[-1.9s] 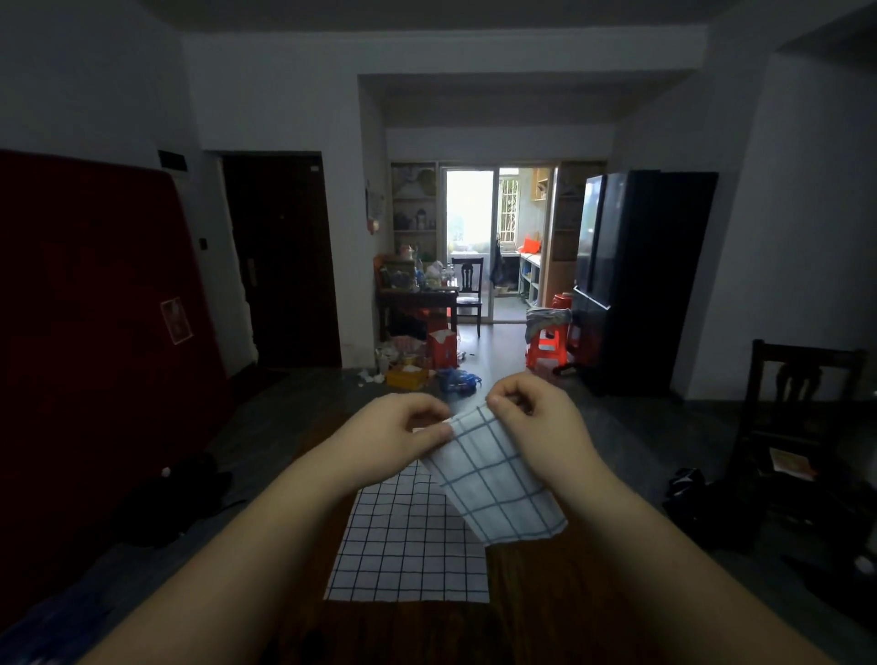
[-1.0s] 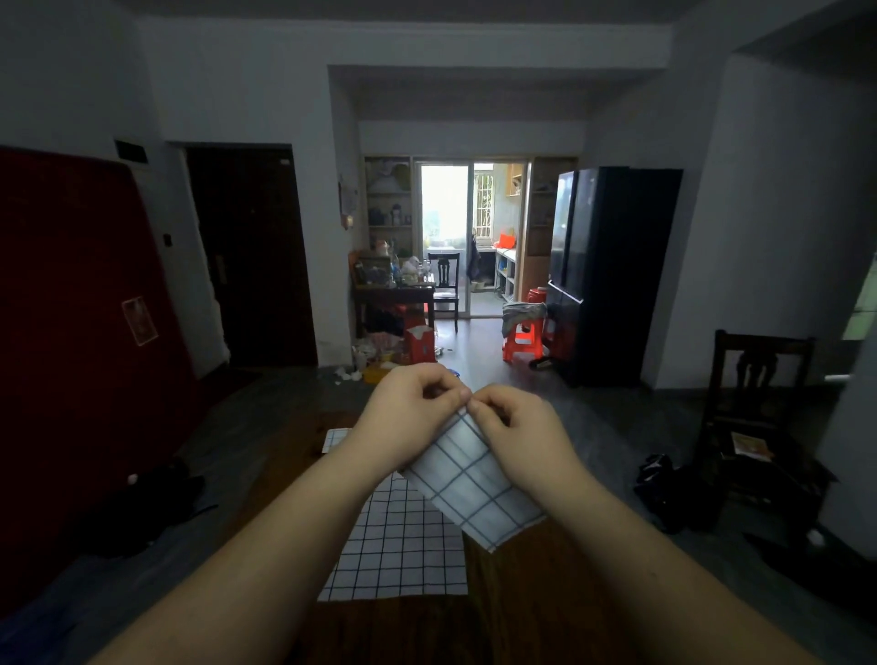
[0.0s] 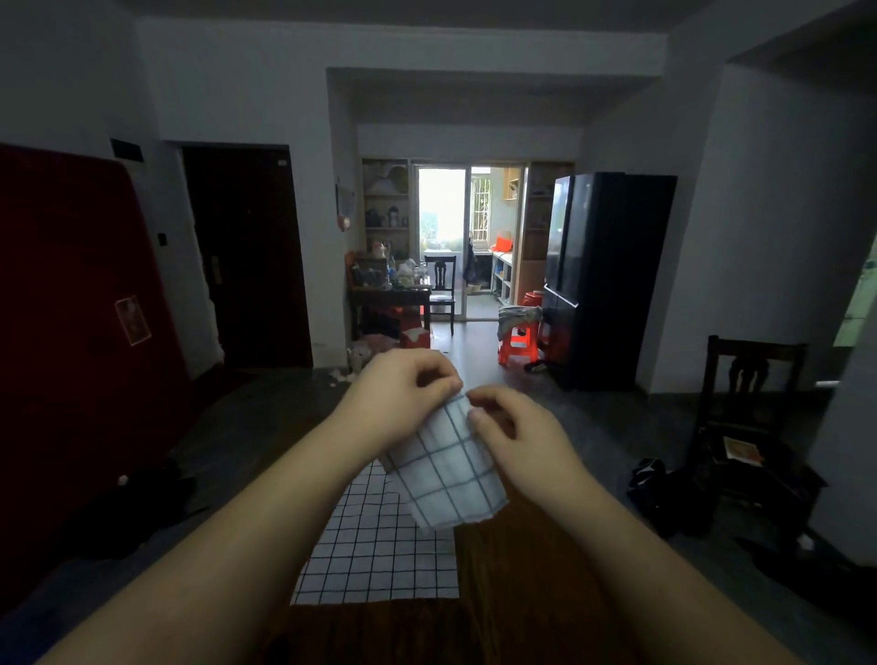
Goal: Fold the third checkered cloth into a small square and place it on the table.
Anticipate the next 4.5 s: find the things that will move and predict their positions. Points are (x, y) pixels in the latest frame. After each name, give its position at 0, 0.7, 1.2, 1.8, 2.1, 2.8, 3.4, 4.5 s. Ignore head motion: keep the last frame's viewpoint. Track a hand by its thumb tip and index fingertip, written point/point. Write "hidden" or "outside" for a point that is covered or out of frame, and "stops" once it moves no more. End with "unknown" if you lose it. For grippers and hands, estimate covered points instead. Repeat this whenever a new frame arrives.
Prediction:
white blue-checkered cloth: (445, 463) (432, 425) (434, 451) (462, 476) (457, 492) (460, 489) (452, 495) (441, 522)
left hand: (457, 381)/(461, 384) (410, 335)/(415, 347) (433, 357)/(436, 364) (428, 416)/(420, 374) (454, 440)/(462, 422) (444, 428)/(452, 425) (443, 430)/(447, 434) (450, 460)/(454, 468)
right hand: (471, 409)/(463, 395) (504, 432)/(493, 434) (462, 426)/(459, 433) (480, 426)/(469, 428) (461, 441)/(448, 437) (462, 438)/(463, 442) (478, 440)/(473, 444) (451, 456)/(449, 456)

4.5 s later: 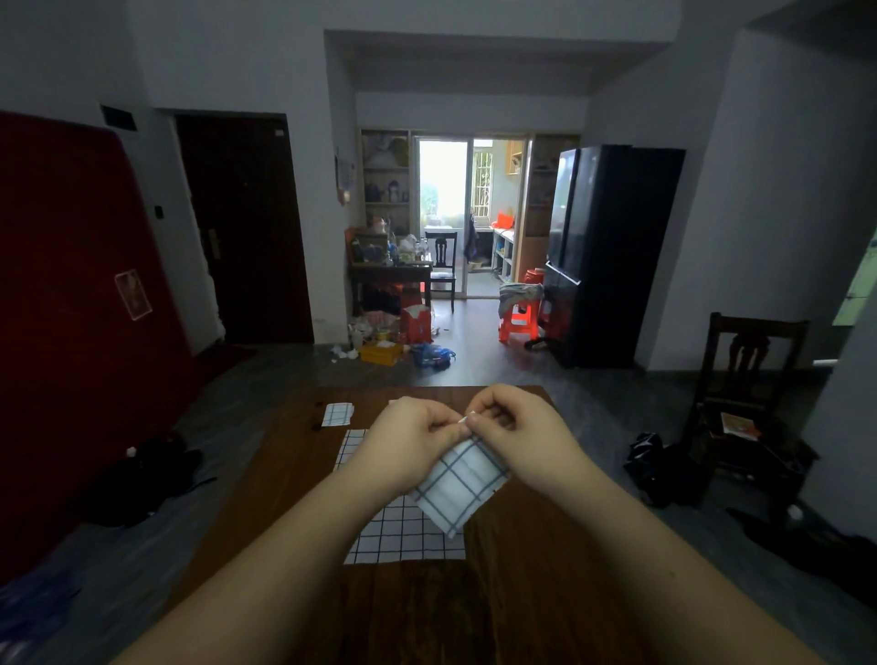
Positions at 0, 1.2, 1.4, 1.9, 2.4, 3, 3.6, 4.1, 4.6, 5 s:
white blue-checkered cloth: (460, 480) (494, 475) (487, 479) (388, 460) outside outside outside (44, 348) (159, 306) (241, 295)
left hand: (468, 422)/(472, 430) (463, 452)/(473, 465) (446, 466)/(459, 475) (348, 475)/(365, 478) outside outside outside (32, 361)/(37, 365) (149, 314)/(150, 315) (233, 302)/(234, 301)
right hand: (470, 417)/(468, 418) (513, 418)/(508, 423) (506, 425)/(499, 429) (405, 466)/(402, 452) outside outside outside (72, 359)/(70, 360) (172, 315)/(170, 317) (252, 303)/(250, 304)

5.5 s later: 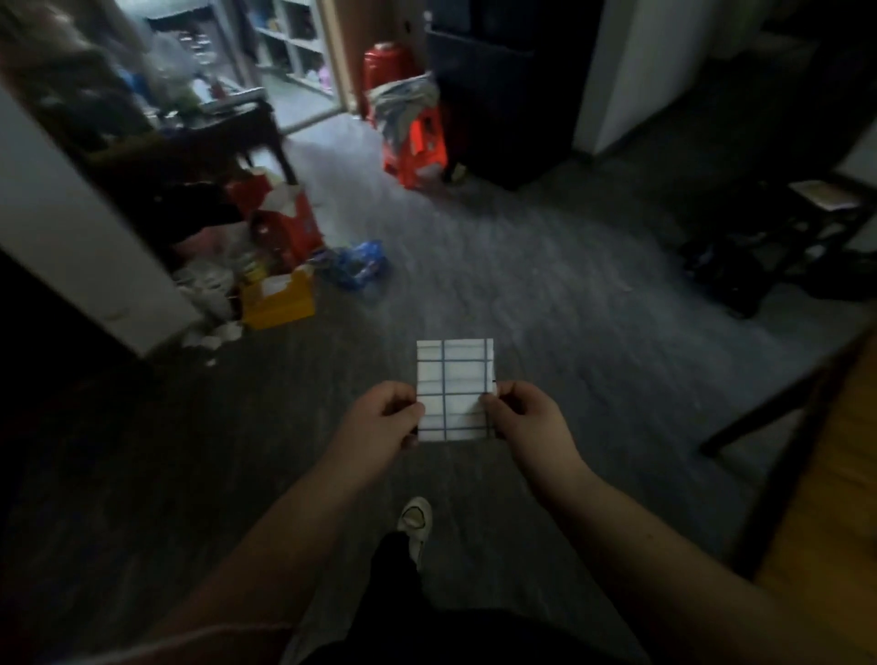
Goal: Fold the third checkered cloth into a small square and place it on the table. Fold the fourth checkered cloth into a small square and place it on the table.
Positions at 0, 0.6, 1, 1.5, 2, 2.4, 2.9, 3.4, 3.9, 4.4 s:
white blue-checkered cloth: (455, 389) (637, 254) outside outside outside outside outside stops
left hand: (418, 408)/(421, 410) (605, 252)/(610, 249) (847, 297)/(853, 296) outside outside outside outside outside outside unknown
right hand: (487, 396)/(483, 403) (657, 265)/(656, 262) outside outside outside outside outside outside outside unknown

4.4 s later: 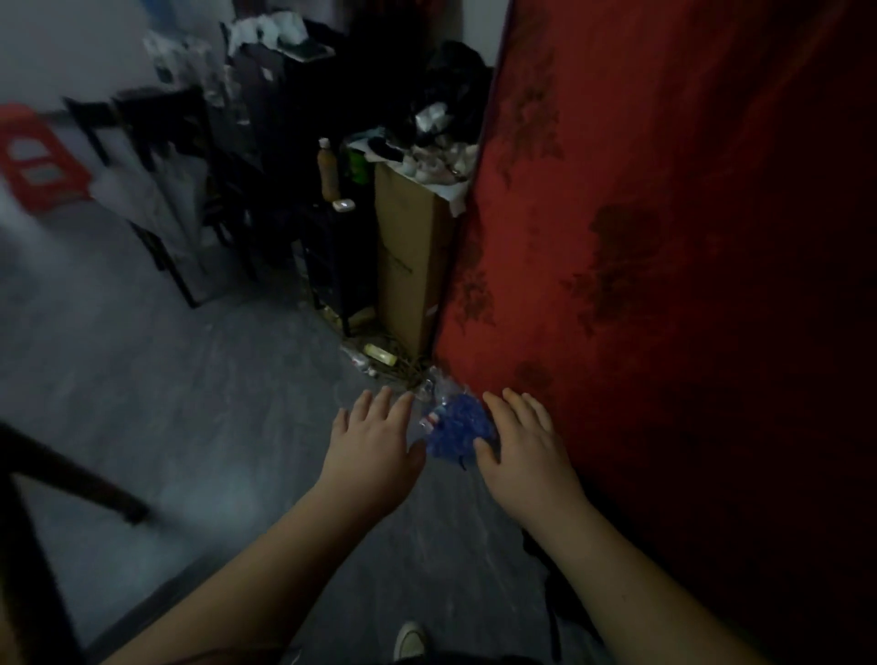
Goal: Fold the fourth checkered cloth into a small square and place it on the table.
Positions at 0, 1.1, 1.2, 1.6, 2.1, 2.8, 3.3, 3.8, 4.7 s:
left hand: (426, 432)/(408, 383) (137, 210)/(102, 202) (100, 202)/(65, 196) outside outside outside outside outside outside
right hand: (478, 433)/(490, 387) (170, 183)/(163, 166) (133, 176)/(126, 159) outside outside outside outside outside outside

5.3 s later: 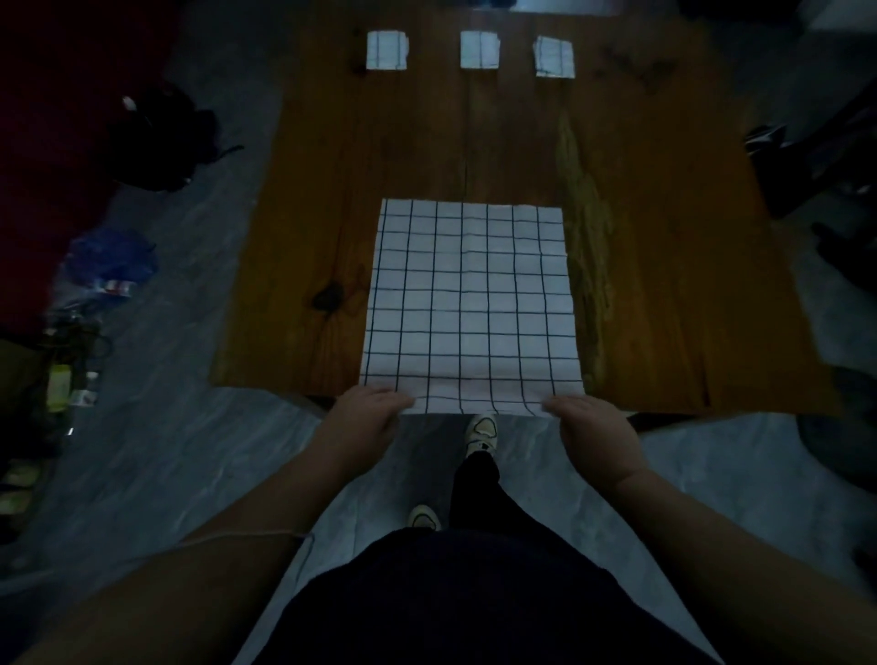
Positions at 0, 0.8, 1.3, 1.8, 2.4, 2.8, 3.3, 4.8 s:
white black-checkered cloth: (471, 302) (485, 266) (477, 285) (476, 272) (473, 279) stops
left hand: (391, 414)/(408, 401) (413, 214)/(423, 214) (412, 227)/(409, 203) (429, 336)/(429, 296) (401, 371)/(398, 345) (451, 365)/(452, 326) (409, 371)/(394, 339) (455, 345)/(453, 334)
right hand: (566, 421)/(546, 404) (590, 229)/(581, 234) (550, 223)/(546, 230) (531, 325)/(525, 294) (531, 369)/(533, 336) (501, 364)/(502, 329) (550, 366)/(562, 331) (494, 333)/(492, 331)

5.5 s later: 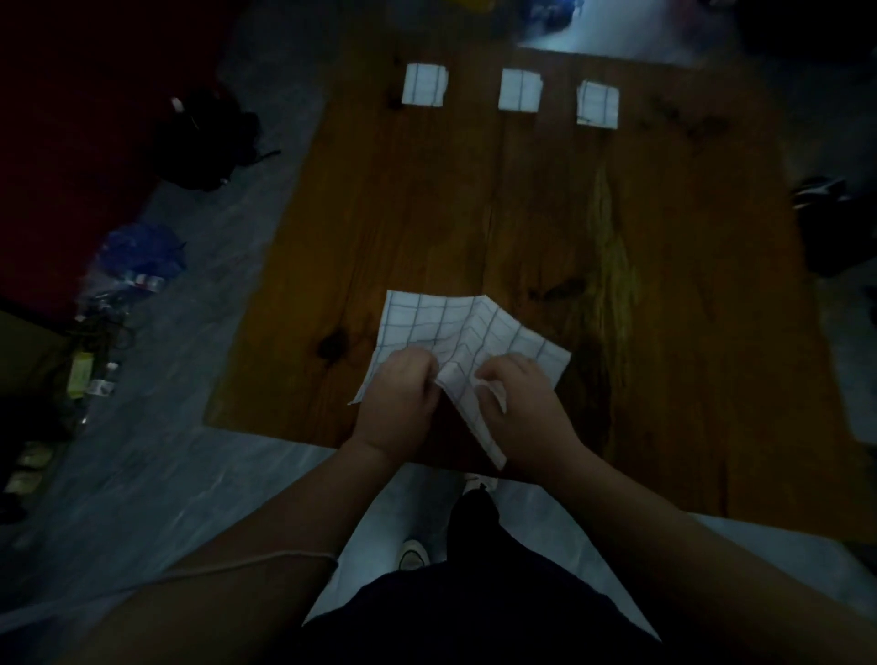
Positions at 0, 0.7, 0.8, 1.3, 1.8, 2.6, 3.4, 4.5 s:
white black-checkered cloth: (466, 350) (264, 487) (253, 496) (442, 460) (414, 399) (112, 545) (98, 525) (71, 640)
left hand: (432, 380)/(433, 382) (291, 312)/(289, 341) (255, 267)/(272, 298) unknown
right hand: (480, 387)/(479, 379) (332, 331)/(318, 328) (315, 295)/(302, 336) unknown

